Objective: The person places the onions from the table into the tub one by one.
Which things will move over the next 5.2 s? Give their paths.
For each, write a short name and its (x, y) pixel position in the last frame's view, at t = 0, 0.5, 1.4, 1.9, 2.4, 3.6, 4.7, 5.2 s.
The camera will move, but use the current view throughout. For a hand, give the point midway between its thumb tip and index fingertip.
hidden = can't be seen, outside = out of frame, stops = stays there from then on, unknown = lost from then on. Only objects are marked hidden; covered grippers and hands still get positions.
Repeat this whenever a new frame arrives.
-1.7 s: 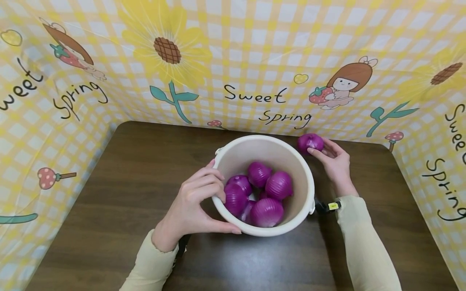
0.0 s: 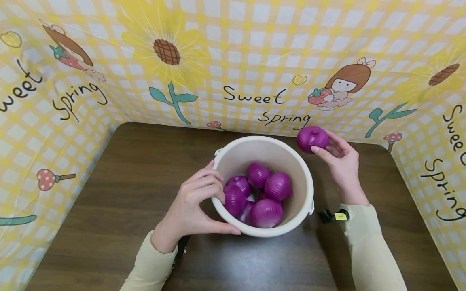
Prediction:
purple onion: (312, 139) (313, 138) (313, 137) (312, 138) (313, 136) (306, 141) (291, 146) (276, 152)
right hand: (309, 138) (311, 138) (311, 137) (312, 137) (314, 136) (307, 140) (293, 145) (278, 149)

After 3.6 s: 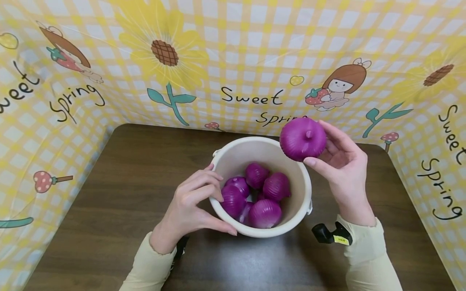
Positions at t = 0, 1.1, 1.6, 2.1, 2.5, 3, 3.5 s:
purple onion: (303, 139) (288, 144) (273, 150) (264, 155) (244, 175) stops
right hand: (304, 140) (290, 144) (276, 149) (266, 155) stops

